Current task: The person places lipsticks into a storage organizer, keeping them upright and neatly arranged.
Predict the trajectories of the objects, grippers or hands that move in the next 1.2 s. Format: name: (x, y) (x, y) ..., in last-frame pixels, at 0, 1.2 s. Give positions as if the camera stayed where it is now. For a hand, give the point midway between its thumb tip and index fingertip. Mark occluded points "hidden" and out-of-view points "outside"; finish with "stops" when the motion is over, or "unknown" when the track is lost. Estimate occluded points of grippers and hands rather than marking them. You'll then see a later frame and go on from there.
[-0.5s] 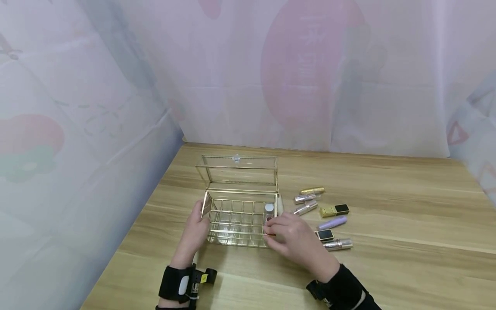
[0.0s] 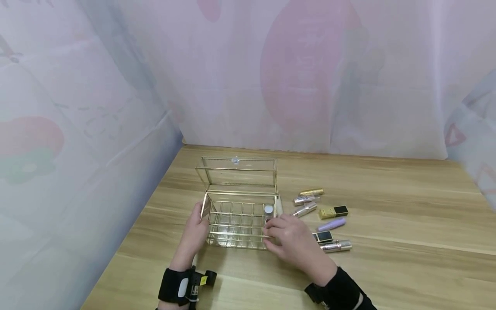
right hand: (257, 236) (276, 222)

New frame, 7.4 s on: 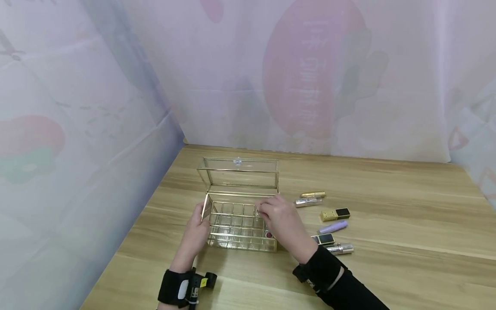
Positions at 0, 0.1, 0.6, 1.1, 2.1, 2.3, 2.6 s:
right hand: (251, 211) (251, 211) (251, 211) (251, 212) (253, 210) (256, 209) (263, 205)

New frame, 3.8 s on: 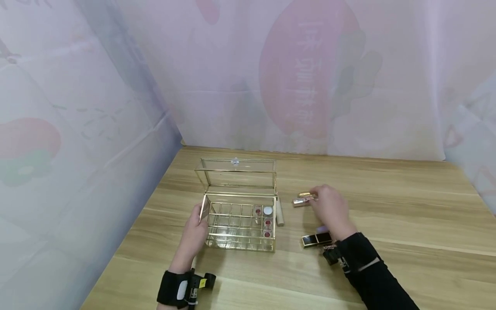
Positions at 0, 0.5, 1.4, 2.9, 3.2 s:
rose-gold lipstick with red end: (305, 201) (305, 201) (303, 203) (298, 202) (290, 201)
right hand: (302, 197) (307, 200) (306, 207) (290, 192) (282, 192)

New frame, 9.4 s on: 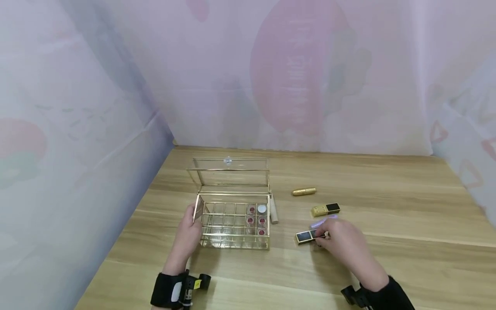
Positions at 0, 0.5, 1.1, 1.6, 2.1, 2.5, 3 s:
rose-gold lipstick with red end: hidden (321, 246) (321, 249) (324, 241) (310, 224) (297, 216) (279, 214)
right hand: (309, 239) (310, 247) (312, 250) (309, 243) (299, 223) (288, 217) (276, 212)

